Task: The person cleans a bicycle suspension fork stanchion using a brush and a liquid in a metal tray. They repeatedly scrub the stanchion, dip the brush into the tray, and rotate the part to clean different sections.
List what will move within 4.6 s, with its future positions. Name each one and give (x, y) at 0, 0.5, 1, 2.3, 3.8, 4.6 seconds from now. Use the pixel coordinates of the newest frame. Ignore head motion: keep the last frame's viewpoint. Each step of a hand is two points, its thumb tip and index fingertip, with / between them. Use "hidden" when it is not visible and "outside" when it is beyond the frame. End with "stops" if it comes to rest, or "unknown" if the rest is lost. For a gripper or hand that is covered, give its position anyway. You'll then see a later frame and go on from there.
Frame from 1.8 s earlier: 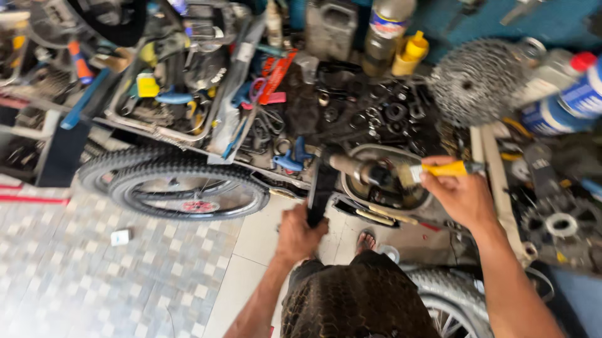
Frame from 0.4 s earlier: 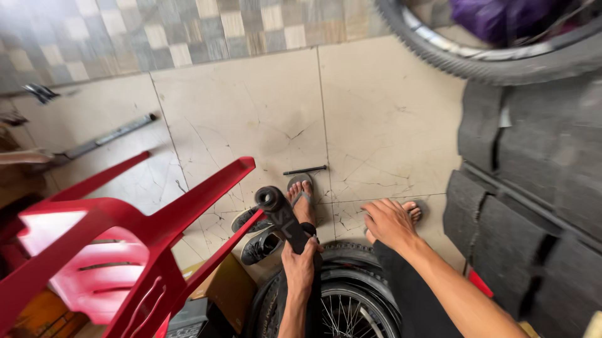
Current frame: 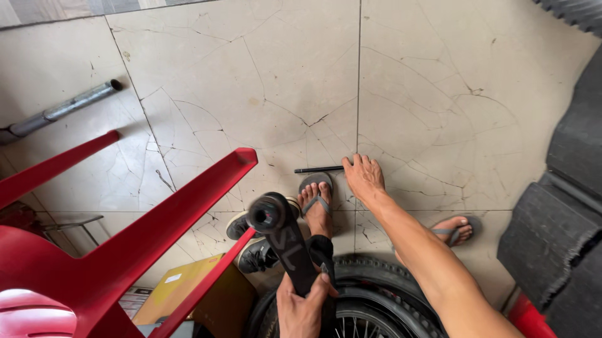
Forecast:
black crank arm with spindle and pedal: (287, 242) (266, 273) hidden hidden hidden hidden
thin black axle rod: (320, 169) (327, 246) hidden hidden hidden hidden
left hand: (324, 271)/(320, 267) (288, 286)/(282, 282) unknown
right hand: (351, 175)/(349, 164) (349, 262)/(354, 254) outside unknown

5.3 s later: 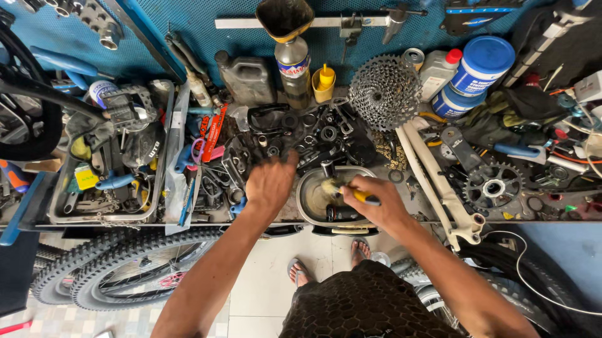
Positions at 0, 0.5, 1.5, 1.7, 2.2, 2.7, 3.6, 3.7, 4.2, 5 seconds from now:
yellow-handled brush: (355, 193) (361, 203) (351, 195) (347, 188) (348, 187) (362, 188) (352, 201) (355, 200) (345, 213) (360, 198)
right hand: (345, 191)/(350, 192) (351, 208)/(359, 201) (340, 192)/(349, 193) (338, 188)/(349, 190) (336, 191)/(344, 192) (346, 193)/(355, 194) (338, 204)/(346, 205) (343, 203)/(350, 204) (336, 213)/(340, 211) (348, 203)/(352, 198)

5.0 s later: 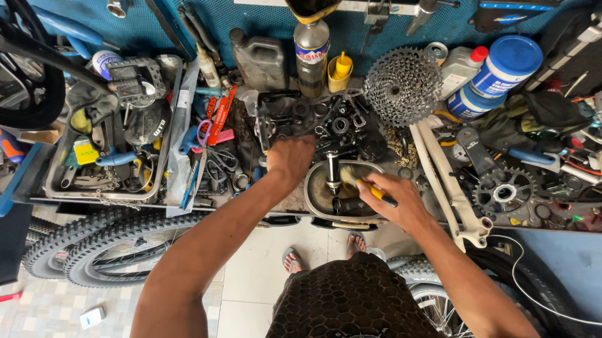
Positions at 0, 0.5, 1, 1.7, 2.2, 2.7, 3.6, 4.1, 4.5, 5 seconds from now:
black crank arm with spindle and pedal: (322, 146) (328, 151) (329, 154) (301, 152) (318, 185) (320, 181) (317, 176) (323, 170) (320, 171) (314, 173)
yellow-handled brush: (371, 189) (353, 187) (354, 186) (389, 190) (372, 196) (382, 202) (379, 202) (381, 188) (384, 182) (392, 182)
left hand: (299, 154)/(300, 141) (311, 155)/(309, 140) (304, 157)/(307, 140) (294, 181)/(286, 156) (321, 207)/(305, 183) (318, 206)/(310, 190) (308, 201)/(306, 171) (297, 189)/(307, 166) (297, 190)/(305, 170) (297, 194)/(301, 164)
right hand: (358, 194)/(362, 188) (347, 184)/(346, 172) (349, 185)/(350, 174) (378, 192)/(374, 180) (359, 192)/(362, 186) (367, 200)/(370, 196) (371, 202)/(372, 195) (369, 188)/(369, 182) (369, 179)/(370, 178) (378, 181)/(373, 176)

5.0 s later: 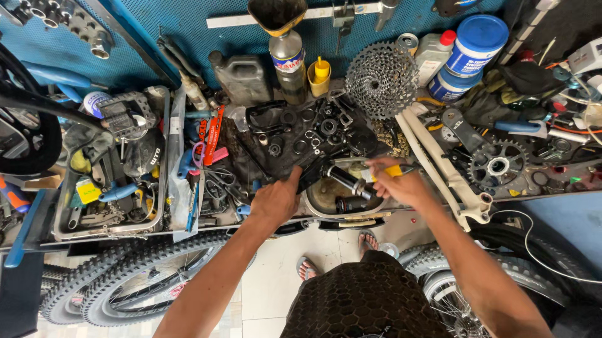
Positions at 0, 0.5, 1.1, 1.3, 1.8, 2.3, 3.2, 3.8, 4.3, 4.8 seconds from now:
black crank arm with spindle and pedal: (309, 176) (313, 178) (312, 182) (314, 187) (316, 191) (315, 189) (322, 196) (325, 204) (323, 201) (325, 198)
yellow-handled brush: (386, 173) (366, 196) (370, 196) (364, 195) (355, 196) (356, 190) (371, 191) (370, 195) (376, 186) (378, 185)
left hand: (296, 198)/(295, 169) (313, 200)/(300, 179) (310, 212)/(308, 199) (306, 213)/(303, 207) (316, 215)/(309, 215) (314, 212)/(311, 207) (311, 219)/(307, 204) (313, 218)/(303, 218) (317, 212)/(299, 217) (314, 213)/(298, 215)
right hand: (371, 174)/(366, 170) (352, 195)/(355, 190) (357, 193)/(358, 186) (354, 193)/(357, 180) (343, 193)/(346, 183) (347, 184)/(350, 175) (360, 193)/(361, 189) (352, 194)/(355, 191) (361, 187)/(363, 181) (365, 183)/(366, 178)

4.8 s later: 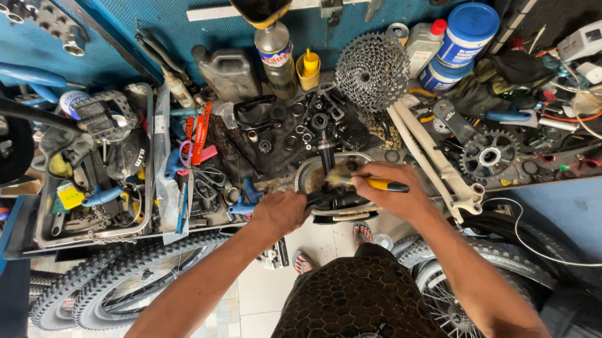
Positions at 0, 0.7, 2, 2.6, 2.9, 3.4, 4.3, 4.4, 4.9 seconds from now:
black crank arm with spindle and pedal: (318, 197) (323, 207) (323, 209) (324, 205) (319, 210) (323, 207) (303, 192) stops
yellow-handled brush: (371, 182) (382, 179) (383, 178) (371, 188) (393, 176) (388, 171) (362, 199) (345, 208) (359, 194)
left hand: (307, 213)/(292, 216) (314, 220)/(305, 211) (320, 224)/(302, 227) (321, 223)/(308, 228) (319, 228)/(304, 233) (321, 226)/(307, 233) (293, 185)/(312, 207) (297, 184)/(316, 204) (298, 185)/(314, 204)
right hand: (358, 181)/(359, 175) (367, 177)/(361, 172) (365, 170)/(365, 177) (357, 191)/(353, 178) (375, 171)/(376, 179) (376, 159)/(375, 172) (354, 205)/(353, 191) (344, 212)/(340, 195) (352, 199)/(352, 188)

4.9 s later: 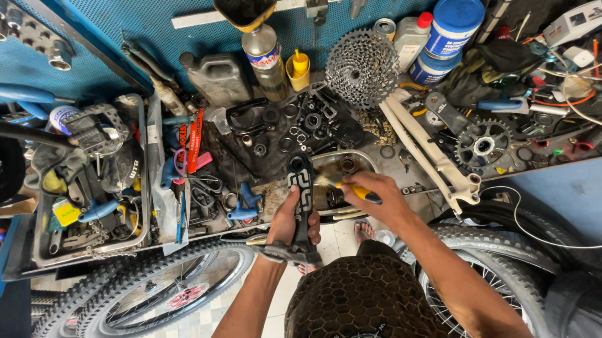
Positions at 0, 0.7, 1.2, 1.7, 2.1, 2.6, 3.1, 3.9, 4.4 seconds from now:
black crank arm with spindle and pedal: (301, 193) (314, 196) (309, 189) (320, 204) (326, 210) (327, 210) (307, 205) (297, 177) (295, 173)
yellow-handled brush: (354, 189) (371, 167) (364, 183) (360, 182) (363, 158) (358, 162) (367, 166) (368, 186) (370, 186)
left hand: (292, 184)/(309, 202) (308, 192)/(320, 213) (308, 185)/(318, 204) (322, 221)/(315, 215) (324, 225)/(313, 219) (321, 229)/(311, 221) (286, 219)/(282, 208) (296, 199)/(273, 185) (293, 193)/(278, 175)
right hand: (347, 194)/(346, 183) (364, 161)/(361, 169) (352, 173)/(350, 180) (350, 185)/(350, 172) (346, 165)/(348, 160) (349, 175)/(342, 166) (358, 176)/(354, 165) (355, 191)/(365, 179) (356, 192)/(359, 178)

